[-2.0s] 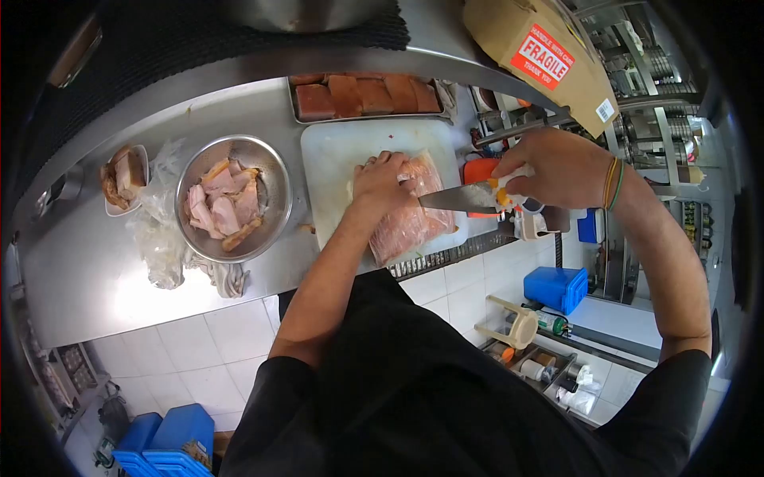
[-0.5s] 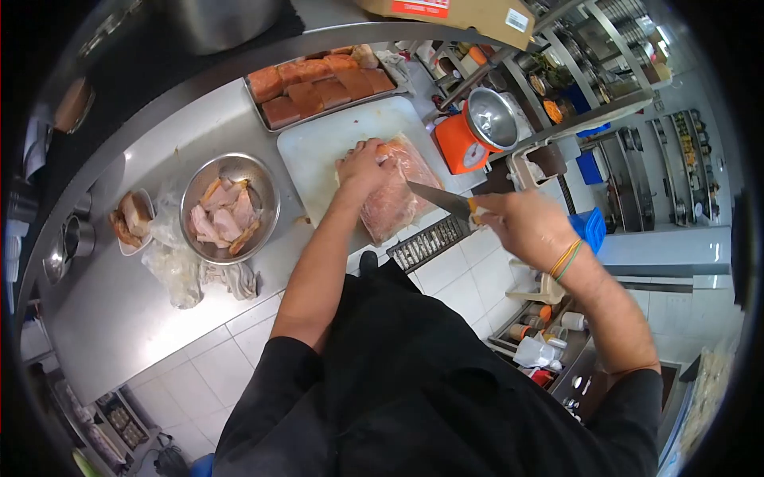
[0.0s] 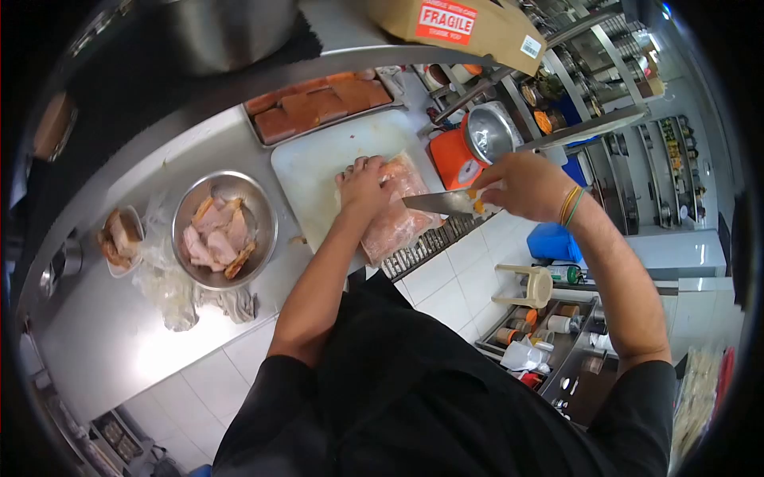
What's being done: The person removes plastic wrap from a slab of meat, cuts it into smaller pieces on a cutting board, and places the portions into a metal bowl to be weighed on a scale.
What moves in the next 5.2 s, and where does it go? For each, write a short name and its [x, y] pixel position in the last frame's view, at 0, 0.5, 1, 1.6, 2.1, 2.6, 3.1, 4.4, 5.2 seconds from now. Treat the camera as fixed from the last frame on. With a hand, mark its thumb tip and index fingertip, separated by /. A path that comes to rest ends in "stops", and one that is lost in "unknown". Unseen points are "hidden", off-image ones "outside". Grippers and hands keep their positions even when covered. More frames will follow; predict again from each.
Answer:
kitchen knife with yellow handle: [451, 203] [452, 185] [456, 196] [459, 209] [468, 240] [456, 271] [441, 275] [461, 269] [436, 228]
slab of pork: [392, 211] [422, 211] [422, 211] [422, 211] [412, 207] [424, 215] [428, 223] [445, 217] [433, 203]
clear plastic wrap: [394, 216] [422, 214] [422, 214] [422, 214] [422, 207] [434, 217] [435, 225] [448, 216] [438, 200]
left hand: [395, 181]/[385, 160] [585, 160]/[562, 167] [571, 167]/[546, 163] [438, 174]/[423, 147] [405, 242]/[391, 184] [404, 244]/[392, 182] [404, 246]/[390, 178] [315, 231]/[316, 222] [411, 224]/[395, 162]
right hand: [487, 196]/[484, 193] [485, 174]/[483, 171] [480, 183]/[479, 183] [491, 212]/[488, 208] [497, 273]/[485, 254] [470, 307]/[466, 280] [446, 306]/[446, 283] [471, 310]/[478, 294] [456, 277]/[459, 254]

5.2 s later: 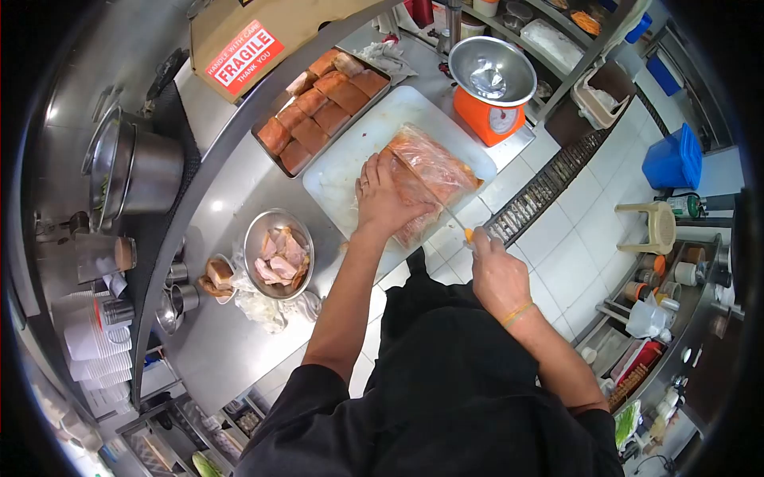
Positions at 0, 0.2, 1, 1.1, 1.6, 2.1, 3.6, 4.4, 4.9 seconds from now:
kitchen knife with yellow handle: [444, 207] [438, 201] [424, 177] [422, 177] [426, 189] [423, 181] [434, 183] [441, 186] [458, 197]
slab of pork: [418, 186] [419, 181] [410, 170] [412, 172] [417, 185] [407, 186] [394, 183] [391, 182] [396, 186]
clear plastic wrap: [424, 180] [423, 176] [413, 167] [415, 168] [421, 181] [409, 185] [398, 183] [396, 182] [400, 186]
left hand: [429, 207]/[385, 152] [425, 212]/[386, 154] [418, 201]/[385, 148] [416, 197]/[379, 151] [422, 206]/[382, 169] [431, 222]/[394, 172] [426, 210]/[389, 166] stops
right hand: [481, 259]/[481, 230] [477, 249]/[477, 230] [461, 205]/[463, 200] [460, 209]/[462, 205] [453, 220]/[466, 215] [442, 202]/[455, 193] [461, 211]/[481, 199] [471, 212]/[494, 202] [492, 227]/[510, 216]

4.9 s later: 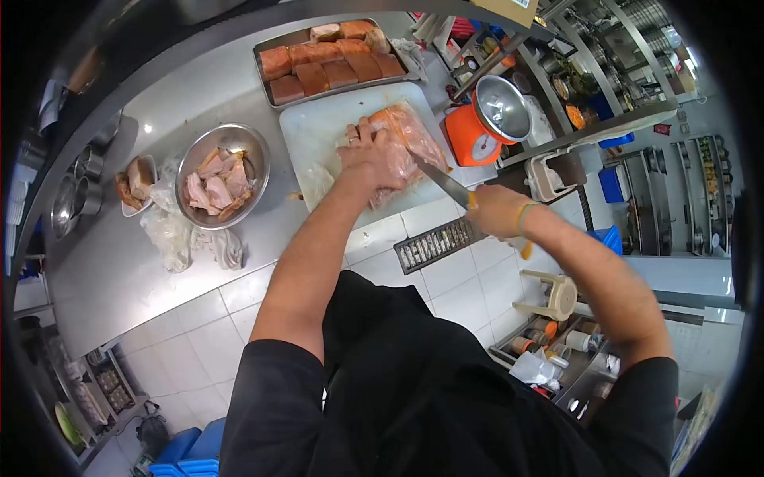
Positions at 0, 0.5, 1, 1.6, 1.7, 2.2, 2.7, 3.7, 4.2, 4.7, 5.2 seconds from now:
kitchen knife with yellow handle: [448, 184] [443, 198] [444, 206] [454, 177] [450, 187] [432, 214] [445, 233] [468, 233] [435, 173] [427, 138] [432, 149]
slab of pork: [394, 151] [394, 146] [398, 148] [394, 144] [392, 142] [399, 148] [403, 155] [404, 149] [403, 145] [398, 141] [401, 137]
left hand: [399, 187]/[382, 133] [396, 182]/[380, 130] [398, 183]/[382, 127] [396, 181]/[382, 130] [395, 179]/[381, 128] [396, 180]/[384, 124] [389, 184]/[385, 122] [389, 179]/[382, 123] stops
right hand: [471, 218]/[485, 217] [461, 230]/[472, 223] [457, 237]/[469, 231] [481, 210]/[500, 208] [475, 221]/[490, 222] [445, 248]/[454, 244] [459, 272]/[463, 264] [483, 287]/[495, 283] [452, 217]/[464, 216] [450, 162]/[455, 164] [457, 179]/[466, 178]

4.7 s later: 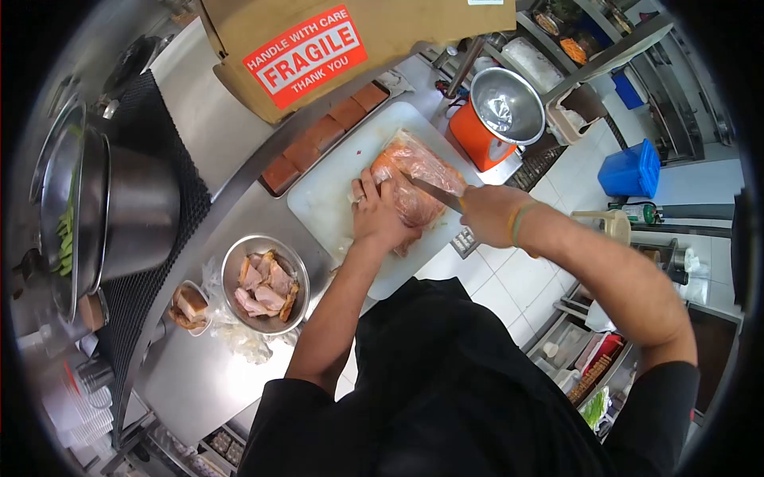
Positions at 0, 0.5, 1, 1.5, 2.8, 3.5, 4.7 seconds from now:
kitchen knife with yellow handle: [441, 196] [450, 206] [449, 206] [450, 205] [472, 216] [468, 221] [455, 222]
left hand: [415, 232]/[389, 180] [419, 228]/[387, 178] [417, 222]/[383, 173] [417, 225]/[383, 175] [420, 221]/[379, 170] stops
right hand: [472, 218]/[477, 213] [483, 237]/[492, 224] [470, 232]/[482, 216] [474, 235]/[487, 222] [501, 246]/[506, 233] [498, 246]/[495, 238] [481, 247]/[480, 236]

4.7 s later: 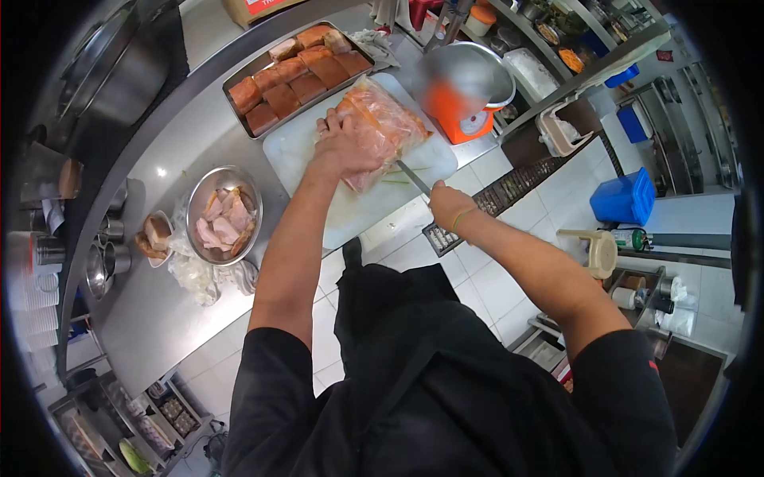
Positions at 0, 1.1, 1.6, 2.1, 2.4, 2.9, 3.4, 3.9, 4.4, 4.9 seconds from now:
kitchen knife with yellow handle: [417, 180] [424, 191] [418, 186] [421, 190] [420, 186] [427, 179] [423, 172] [402, 166] [417, 141] [433, 109]
slab of pork: [372, 131] [367, 150] [343, 148] [334, 149] [343, 152] [363, 170] [350, 170] [331, 171] [328, 182] [328, 177]
cut half of pork slab: hidden [382, 121] [382, 121] [382, 121] [382, 121] [382, 121] [382, 121] [382, 121] [374, 122] [382, 100]
clear plastic wrap: [377, 135] [372, 149] [356, 147] [355, 151] [361, 152] [362, 156] [357, 158] [348, 159] [348, 158] [354, 144]
left hand: [374, 168]/[347, 118] [356, 163]/[366, 116] [331, 181]/[335, 137] [322, 174]/[344, 137] [325, 178]/[344, 147] [323, 196]/[338, 167] [313, 193]/[330, 166] [301, 190]/[322, 167] [299, 195]/[320, 175] [298, 198]/[319, 167]
right hand: [441, 208]/[442, 199] [437, 221]/[449, 216] [437, 216]/[450, 212] [437, 218]/[453, 212] [441, 214]/[455, 209] [456, 205]/[463, 198] [457, 200]/[464, 190] [426, 192]/[441, 185] [436, 169]/[454, 166] [448, 141]/[465, 137]

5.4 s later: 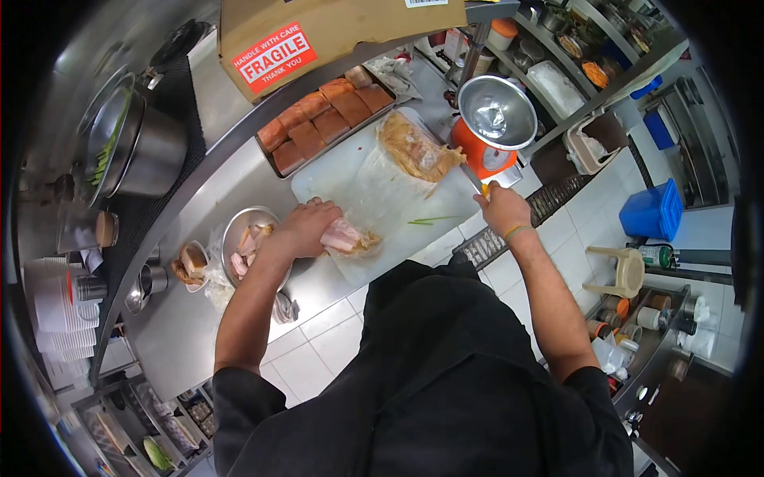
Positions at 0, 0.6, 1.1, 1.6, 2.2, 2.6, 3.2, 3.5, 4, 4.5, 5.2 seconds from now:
kitchen knife with yellow handle: [472, 175] [471, 190] [485, 205] [470, 220] [437, 197] [430, 205] [425, 203] [425, 203] [439, 208] [437, 204] [459, 213]
slab of pork: [341, 236] [351, 219] [358, 212] [358, 212] [358, 212] [341, 255] [331, 247] stops
cut half of pork slab: [417, 148] [417, 148] [417, 148] [389, 163] [382, 164] [363, 168] stops
clear plastic wrap: [377, 188] [384, 190] [394, 187] [366, 186] [352, 192] [328, 198] [314, 179] [339, 219] [328, 202] [315, 172] [214, 298]
left hand: [319, 244]/[338, 220] [364, 218]/[357, 183] [394, 161]/[371, 155] [362, 163]/[367, 152] [345, 171]/[341, 168] [305, 146]/[294, 138] [327, 199]/[291, 159] [339, 243]/[333, 211] [323, 199]/[328, 191] [280, 172]/[288, 160] [229, 300]/[207, 305]
right hand: [477, 198]/[492, 195] [475, 213]/[490, 212] [491, 236]/[505, 237] [489, 260]/[503, 255] [461, 232]/[476, 227] [449, 236]/[464, 230] [448, 236]/[465, 230] [448, 236]/[464, 229] [457, 243]/[474, 240] [462, 244]/[477, 241] [483, 248]/[498, 247]

